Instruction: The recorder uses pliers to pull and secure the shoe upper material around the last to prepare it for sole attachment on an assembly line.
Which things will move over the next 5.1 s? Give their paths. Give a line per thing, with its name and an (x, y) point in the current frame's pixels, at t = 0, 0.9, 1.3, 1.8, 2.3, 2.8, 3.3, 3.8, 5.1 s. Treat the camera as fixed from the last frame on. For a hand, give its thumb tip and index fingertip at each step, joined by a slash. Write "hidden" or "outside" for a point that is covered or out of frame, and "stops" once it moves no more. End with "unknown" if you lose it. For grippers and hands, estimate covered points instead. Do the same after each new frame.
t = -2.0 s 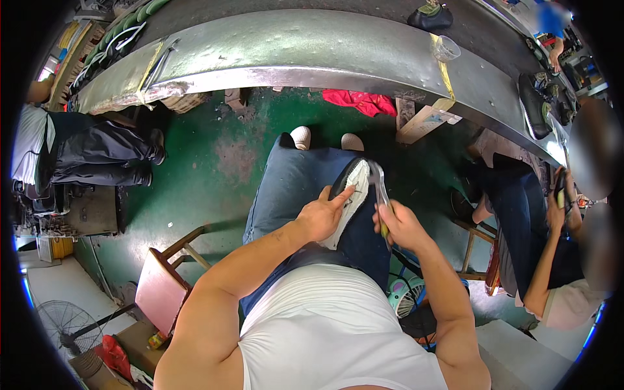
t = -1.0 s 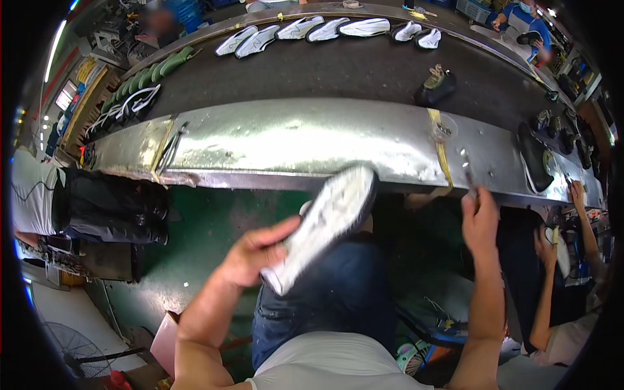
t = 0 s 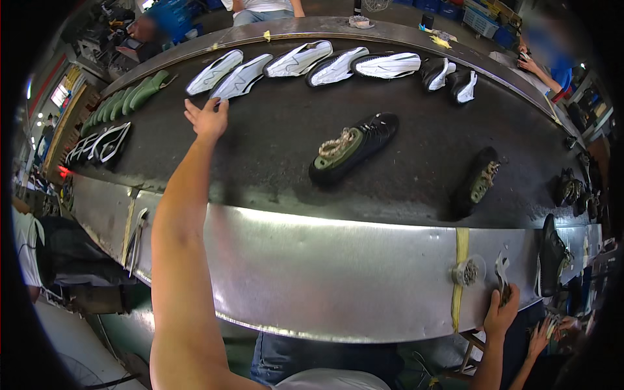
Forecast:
metal lasting pliers: (503, 278) (489, 280) (483, 270) (435, 348) (372, 375) (360, 385) outside outside outside
black shoe on green last: (298, 59) (271, 113) (210, 278) (266, 372) outside outside outside outside outside
black shoe on green last: (242, 78) (240, 101) (169, 225) (184, 251) stops
left hand: (226, 102)/(218, 97) (245, 126)/(225, 133) (203, 283)/(182, 257) (268, 351)/(243, 309) outside outside outside outside outside
right hand: (498, 293)/(510, 285) (486, 295)/(500, 286) (481, 282)/(497, 273) (428, 361)/(423, 350) (369, 388)/(365, 381) outside/(355, 384) outside outside outside

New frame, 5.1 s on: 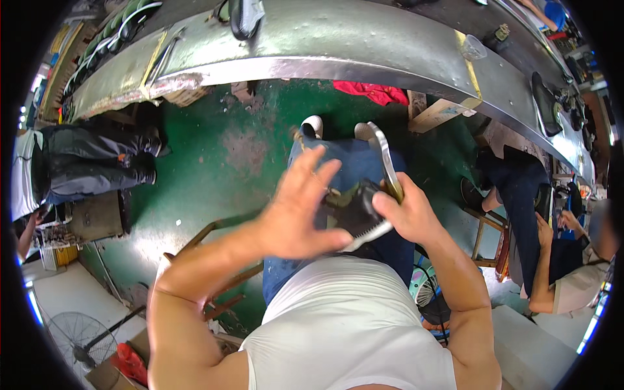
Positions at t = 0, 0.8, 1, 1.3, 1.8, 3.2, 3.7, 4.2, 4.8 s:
metal lasting pliers: (387, 164) (376, 214) (366, 196) (358, 198) (419, 214) (409, 211) (384, 228) (384, 232) (396, 214)
black shoe on green last: (357, 214) (344, 207) (340, 206) (339, 204) (366, 228) (372, 207) (376, 209) (368, 202) (380, 202)
left hand: (342, 237)/(334, 170) (339, 181)/(341, 155) (335, 174)/(338, 154) (334, 178)/(336, 154) (364, 254)/(365, 203) (363, 230)/(355, 196) (358, 225)/(358, 204) (345, 201)/(343, 193) (368, 219)/(376, 195)
right hand: (373, 202)/(381, 189) (373, 227)/(363, 227) (365, 211)/(367, 208) (366, 215)/(368, 203) (398, 241)/(401, 227) (403, 232)/(404, 226) (405, 239)/(405, 233) (388, 249)/(390, 240) (402, 231)/(406, 225)

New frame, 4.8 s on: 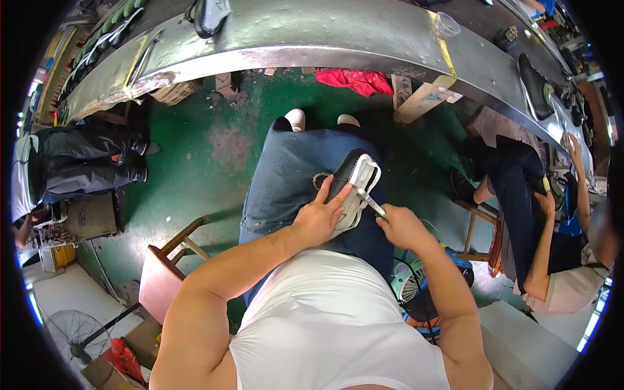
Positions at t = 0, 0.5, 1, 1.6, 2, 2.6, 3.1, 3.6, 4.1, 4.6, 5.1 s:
metal lasting pliers: (372, 204) (362, 179) (355, 212) (383, 215) (366, 207) (357, 205) (359, 201) (372, 179) (359, 201) (352, 211) (372, 189)
black shoe on green last: (353, 191) (345, 193) (346, 193) (334, 196) (351, 193) (345, 192) stops
left hand: (340, 209)/(348, 183) (335, 214)/(332, 186) (335, 231)/(321, 188) (355, 171)/(346, 156) (333, 205)/(336, 187) (339, 191)/(337, 172) (341, 195)/(346, 165) (344, 196)/(355, 176) (341, 204)/(326, 169) (333, 224)/(326, 184) (331, 218)/(323, 180)
right hand: (378, 222)/(383, 216) (365, 191)/(377, 195) (360, 222)/(367, 224) (383, 239)/(380, 225) (376, 226)/(378, 203) (361, 228)/(363, 217) (352, 218)/(351, 220) (377, 188)/(380, 198) (363, 211)/(372, 212) (360, 229)/(367, 226) (376, 189)/(368, 200)

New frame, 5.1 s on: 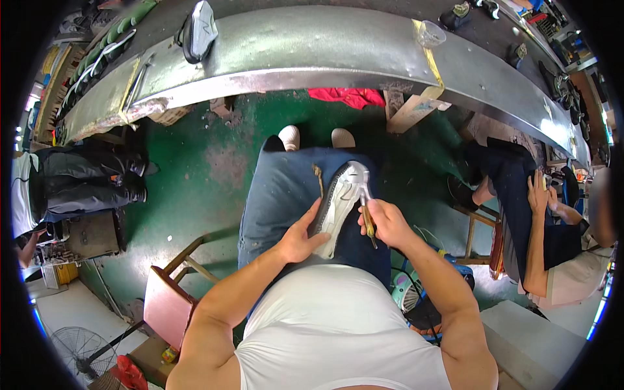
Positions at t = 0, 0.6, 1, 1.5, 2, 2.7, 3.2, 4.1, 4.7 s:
metal lasting pliers: (366, 205) (367, 203) (379, 192) (373, 204) (346, 220) (337, 209) (333, 201) (352, 232) (346, 181)
black shoe on green last: (339, 208) outside outside stops
black shoe on green last: (198, 32) (198, 32) (198, 32) (203, 89) (307, 210) (314, 210) (312, 210) (323, 261) (323, 231)
left hand: (327, 236)/(318, 198) outside outside (202, 40)/(214, 46) (307, 197)/(302, 161) (306, 186)/(304, 164) (301, 182)/(300, 163) (324, 287)/(314, 247) (324, 257)/(305, 214)
right hand: (369, 204)/(363, 215) (375, 206)/(362, 219) (387, 195)/(371, 207) (378, 205)/(364, 217) (349, 249)/(343, 236) (341, 228)/(333, 229) (329, 211)/(332, 208) (336, 253)/(335, 228) (336, 207)/(334, 198)

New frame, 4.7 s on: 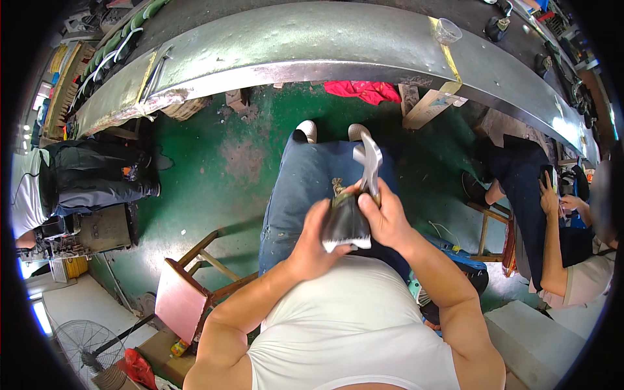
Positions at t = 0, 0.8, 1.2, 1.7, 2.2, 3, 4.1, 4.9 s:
metal lasting pliers: (371, 170) (396, 192) (391, 196) (389, 202) (370, 221) (378, 208) (378, 217) (385, 216)
black shoe on green last: (345, 220) (364, 204) (360, 202) (358, 204) (364, 203) stops
left hand: (346, 247)/(329, 203) (368, 205)/(353, 179) (356, 198)/(344, 175) (337, 220)/(354, 200) (344, 228)/(344, 199) (351, 206)/(352, 184) (343, 234)/(338, 194) (352, 203)/(349, 191)
right hand: (361, 195)/(358, 187) (400, 214)/(408, 216) (393, 216)/(395, 213) (375, 219)/(384, 207) (390, 237)/(388, 220) (390, 225)/(394, 216) (381, 235)/(385, 235) (393, 240)/(393, 233)

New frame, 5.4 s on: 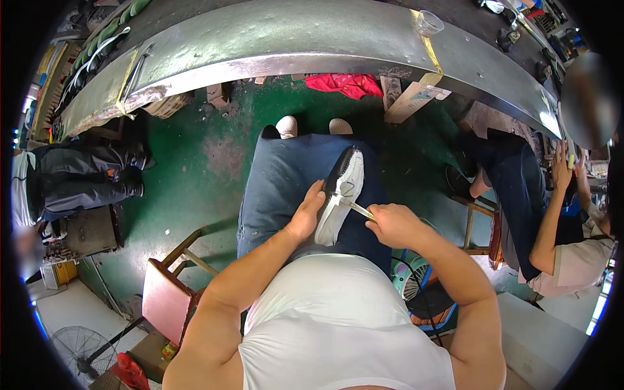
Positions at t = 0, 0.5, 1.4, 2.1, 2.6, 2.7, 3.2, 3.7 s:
metal lasting pliers: (357, 209) (369, 201) (380, 194) (358, 180) (345, 220) (351, 215) (374, 212) (369, 208)
black shoe on green last: (340, 195) (347, 194) (343, 194) (343, 195) (344, 192) (342, 192) (307, 88) (304, 45)
left hand: (324, 195)/(323, 180) (343, 206)/(329, 171) (339, 198)/(348, 176) (340, 205)/(327, 171) (330, 225)/(322, 184) (328, 221)/(321, 186) (271, 86)/(322, 83) (267, 40)/(317, 36)
right hand: (370, 225)/(374, 218) (379, 209)/(382, 198) (377, 201)/(373, 208) (366, 200)/(371, 207) (353, 228)/(361, 229) (357, 227)/(363, 230) (375, 216)/(370, 225) (371, 214)/(368, 226)

